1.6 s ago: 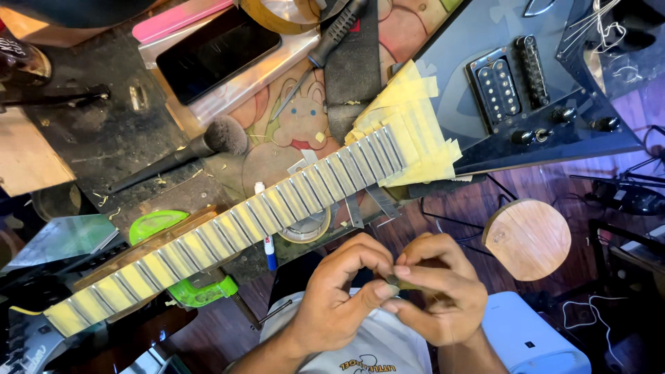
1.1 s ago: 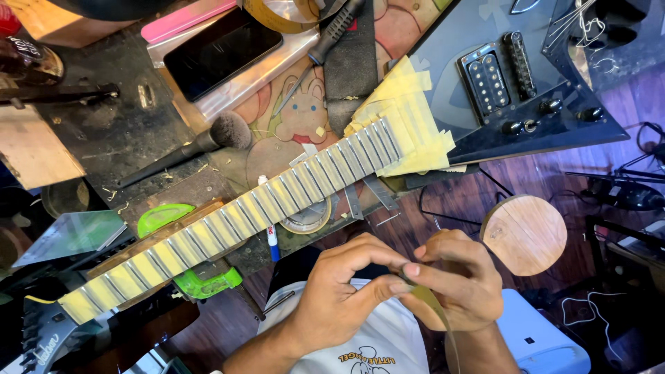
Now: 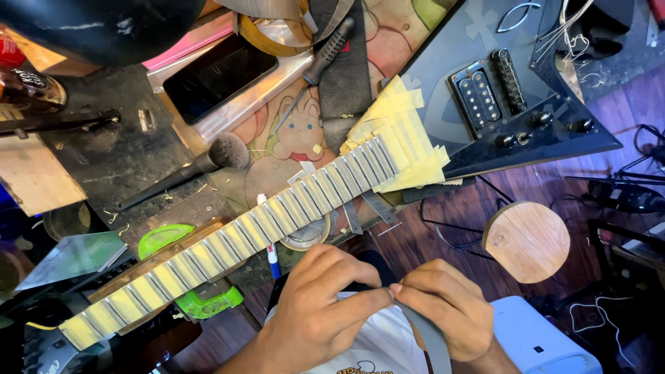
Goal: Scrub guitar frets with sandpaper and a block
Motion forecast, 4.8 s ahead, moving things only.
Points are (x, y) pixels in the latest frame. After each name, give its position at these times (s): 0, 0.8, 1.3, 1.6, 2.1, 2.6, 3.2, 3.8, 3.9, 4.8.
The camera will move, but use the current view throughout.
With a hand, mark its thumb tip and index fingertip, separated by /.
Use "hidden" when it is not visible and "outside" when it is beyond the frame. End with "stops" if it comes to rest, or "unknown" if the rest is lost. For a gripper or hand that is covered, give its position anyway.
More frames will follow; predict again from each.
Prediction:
grey sandpaper strip: (428, 332) (382, 237) (366, 201) (358, 208) (366, 223) (375, 218) (350, 202) (370, 212) (354, 185) (352, 202)
left hand: (373, 290)/(394, 292) (208, 228)/(203, 220) (214, 217)/(213, 211) (219, 217)/(216, 212) (224, 216)/(225, 210) stops
right hand: (411, 300)/(394, 285) (391, 191)/(400, 185) (380, 166)/(387, 160) (380, 167)/(377, 158) (384, 175)/(388, 167) (388, 176)/(398, 168) (381, 161)/(374, 148) (387, 173)/(396, 165) (382, 158)/(377, 145) (382, 162)/(375, 149)

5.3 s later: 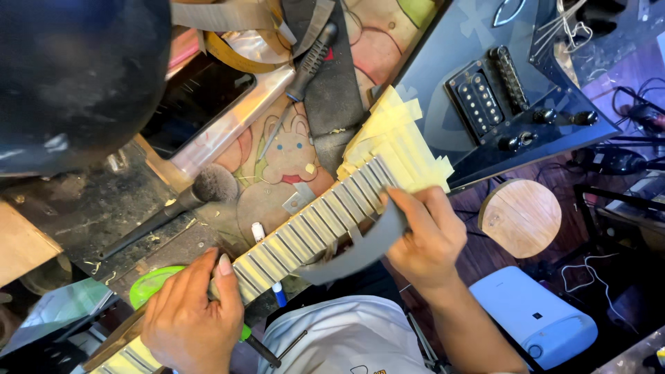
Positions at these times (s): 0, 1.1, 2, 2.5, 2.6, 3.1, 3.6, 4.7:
grey sandpaper strip: (362, 252) (373, 259) (369, 251) (357, 224) (343, 212) (360, 251) (355, 238) (377, 246)
right hand: (381, 194)/(382, 182) (389, 202)/(393, 194) (384, 192)/(389, 187) (374, 176)/(378, 169) (376, 168)/(361, 161) (377, 190)/(380, 182) (378, 185)/(386, 176) (393, 200)/(402, 195)

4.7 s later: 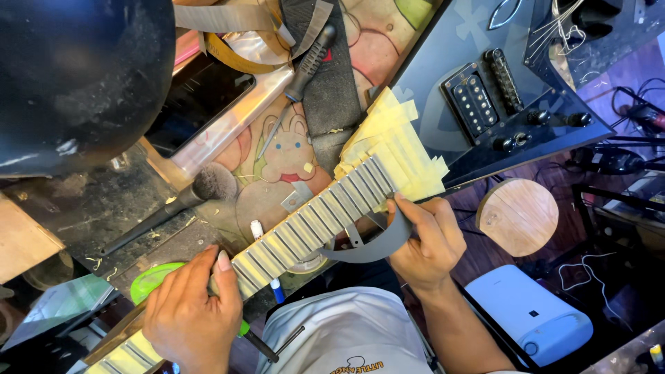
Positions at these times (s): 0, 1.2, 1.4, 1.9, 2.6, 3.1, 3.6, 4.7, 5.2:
grey sandpaper strip: (376, 247) (363, 239) (350, 214) (370, 245) (361, 236) (389, 268) outside outside outside
left hand: (216, 256)/(215, 247) (216, 255)/(212, 248) (215, 253)/(215, 247) (214, 252)/(213, 245) (213, 254)/(213, 247) (214, 253)/(213, 246) (313, 340)/(306, 323) outside outside
right hand: (392, 202)/(401, 198) (369, 185)/(374, 172) (367, 172)/(371, 163) (375, 188)/(380, 180) (379, 185)/(378, 172) (402, 223)/(403, 215) (446, 349)/(453, 337) outside outside

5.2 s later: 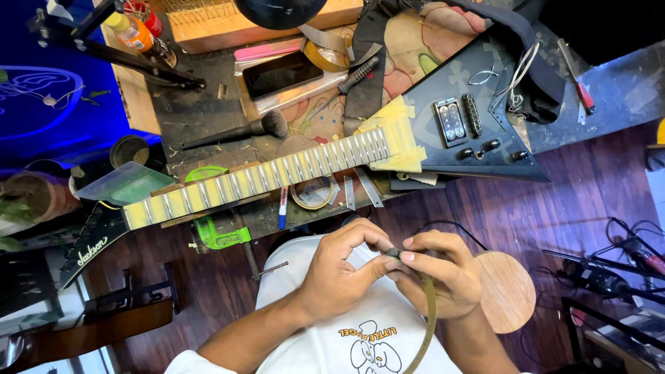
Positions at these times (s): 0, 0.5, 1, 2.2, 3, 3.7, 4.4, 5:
grey sandpaper strip: (431, 310) (429, 316) (426, 319) (398, 309) (371, 223) (365, 197) (353, 158) (351, 179)
left hand: (399, 259)/(389, 255) (395, 272)/(388, 263) (389, 270)/(385, 262) (362, 248)/(361, 248) (242, 161)/(241, 160) (242, 162)/(243, 166) stops
right hand: (392, 264)/(408, 255) (384, 264)/(392, 257) (382, 268)/(385, 262) (370, 260)/(368, 255) (384, 182)/(394, 176) (376, 169)/(385, 167) (379, 144)/(371, 134) (372, 148)/(376, 145)

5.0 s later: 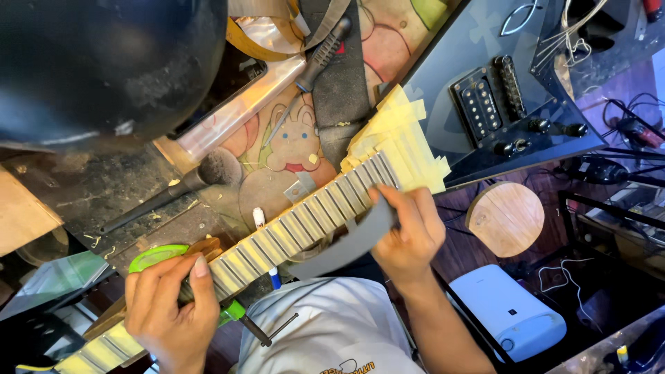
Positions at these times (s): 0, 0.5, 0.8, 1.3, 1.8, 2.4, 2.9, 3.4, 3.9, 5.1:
grey sandpaper strip: (351, 245) (358, 244) (339, 226) (353, 234) (360, 257) (352, 207) (340, 200) (350, 237) (369, 245) outside
left hand: (195, 255)/(196, 256) (196, 259)/(197, 260) (195, 259)/(198, 262) (194, 257)/(197, 259) (195, 258)/(197, 259) (196, 257)/(199, 260) (195, 257)/(198, 260) (192, 255)/(196, 258) (194, 254)/(197, 255) outside
right hand: (370, 188)/(374, 181) (374, 195)/(379, 193) (365, 167)/(362, 167) (369, 190)/(375, 184) (381, 204)/(386, 197) (370, 172)/(372, 167) (369, 167)/(363, 162) (371, 183)/(375, 180) (384, 193)/(389, 187) outside/(425, 366)

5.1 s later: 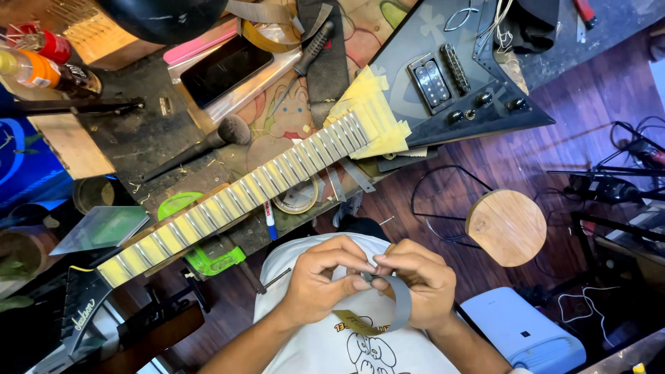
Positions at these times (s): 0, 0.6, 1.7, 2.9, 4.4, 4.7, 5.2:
grey sandpaper strip: (401, 304) (365, 300) (325, 180) (319, 155) (352, 195) (344, 194) (328, 164)
left hand: (366, 282)/(373, 268) (320, 253)/(324, 241) (230, 185)/(227, 181) (248, 179)/(241, 170) stops
right hand: (373, 282)/(377, 259) (334, 256)/(337, 235) (345, 140)/(348, 131) (347, 128)/(338, 119) (361, 162)/(369, 156) (357, 156)/(367, 151) (344, 130)/(348, 126)

